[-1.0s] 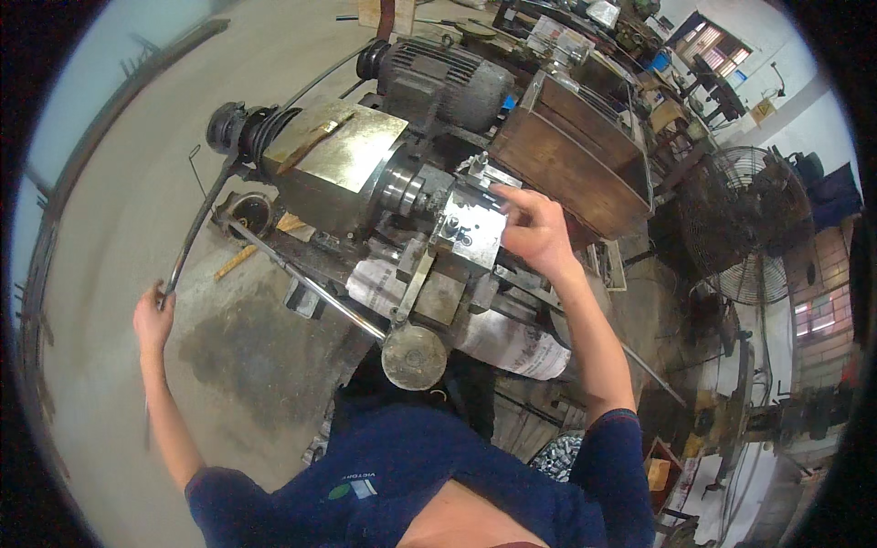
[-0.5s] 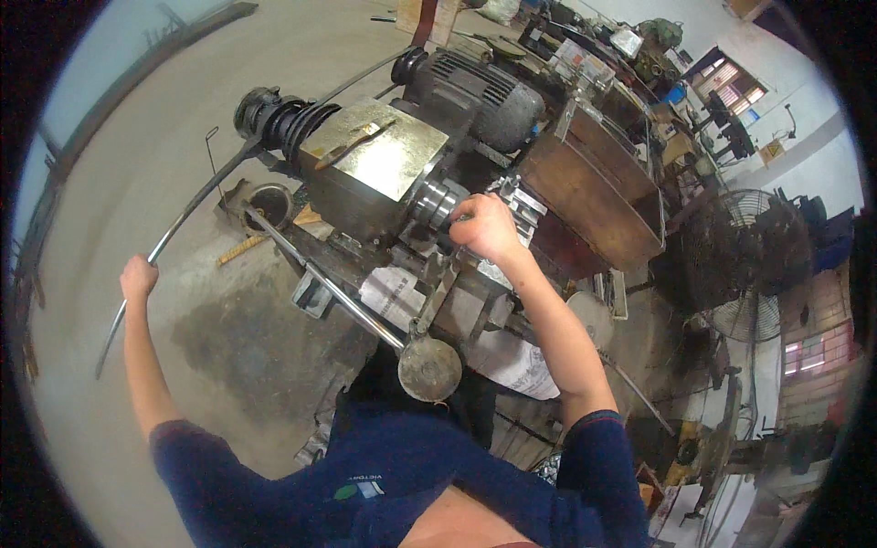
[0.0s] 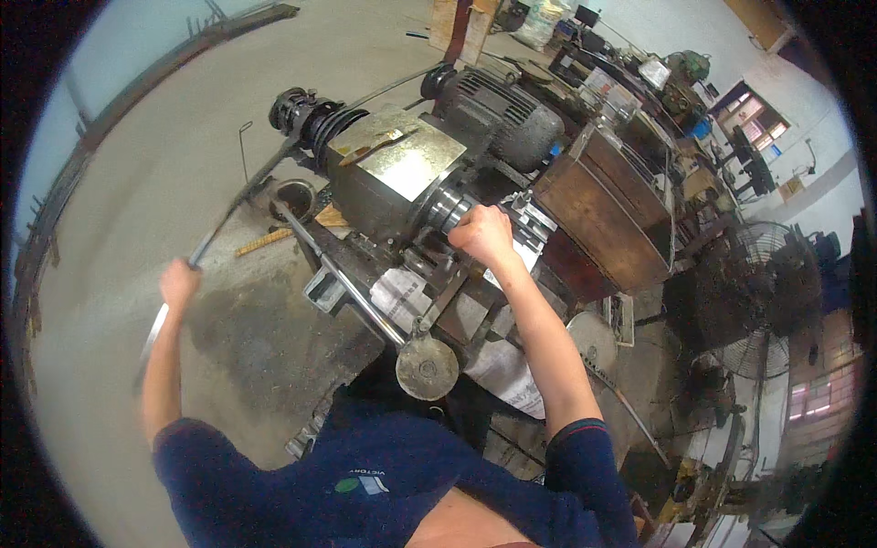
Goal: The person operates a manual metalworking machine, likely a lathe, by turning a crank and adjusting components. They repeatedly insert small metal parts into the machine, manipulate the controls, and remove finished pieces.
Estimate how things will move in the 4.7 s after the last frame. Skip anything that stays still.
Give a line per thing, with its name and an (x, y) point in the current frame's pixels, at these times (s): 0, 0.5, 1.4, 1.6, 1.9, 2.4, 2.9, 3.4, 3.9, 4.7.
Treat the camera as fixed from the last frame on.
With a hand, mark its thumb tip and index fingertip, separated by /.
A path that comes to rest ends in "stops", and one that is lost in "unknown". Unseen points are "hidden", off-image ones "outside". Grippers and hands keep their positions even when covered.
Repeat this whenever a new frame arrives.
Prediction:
long curved steel lever: (204, 248) (240, 265) (339, 195) (339, 195) (339, 195) (339, 195) (339, 195) (339, 195) (237, 268) (193, 207)
small shiny metal part: hidden hidden hidden hidden hidden (568, 479) (605, 419) (469, 228) (457, 209) (470, 225)
left hand: (195, 270)/(190, 269) (228, 299)/(219, 298) (367, 269)/(365, 257) (368, 268)/(366, 252) (364, 264)/(362, 252) (369, 265)/(364, 251) (378, 277)/(378, 268) (236, 267)/(234, 247) (230, 304)/(217, 284) (180, 228)/(182, 215)
right hand: (464, 236)/(465, 233) (470, 231)/(479, 226) (644, 434)/(652, 424) (585, 495)/(588, 493) (551, 493)/(559, 491) (559, 478)/(562, 481) (598, 431)/(598, 424) (474, 249)/(476, 240) (461, 224)/(467, 225) (493, 240)/(494, 232)

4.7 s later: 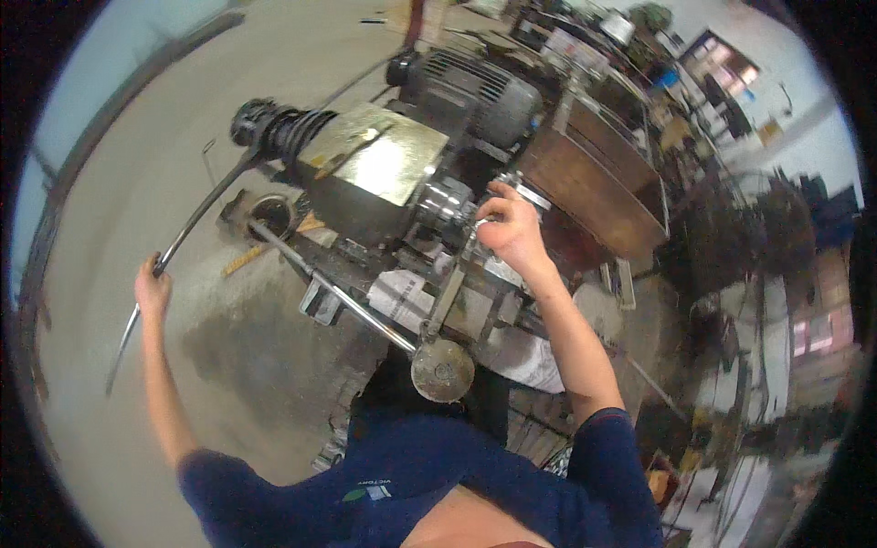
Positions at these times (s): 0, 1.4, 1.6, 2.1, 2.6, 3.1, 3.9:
long curved steel lever: (171, 251) (198, 274) stops
steel feed lever with perforated bar and disc: (636, 367) (600, 397) (601, 397) (618, 384) (645, 368) stops
steel tool carriage block: (510, 227) (492, 234) (496, 237) (487, 233) (495, 233) stops
left hand: (163, 271)/(162, 256) (294, 239)/(282, 236) (295, 238)/(282, 237) (289, 239)/(280, 236) (305, 290)/(292, 287) (313, 308)/(305, 298) (180, 274)/(176, 274)
right hand: (491, 232)/(491, 222) (588, 439)/(590, 438) (585, 440)/(588, 440) (619, 413)/(629, 407) (582, 403)/(596, 389) (598, 388)/(602, 374) (529, 280)/(522, 253)

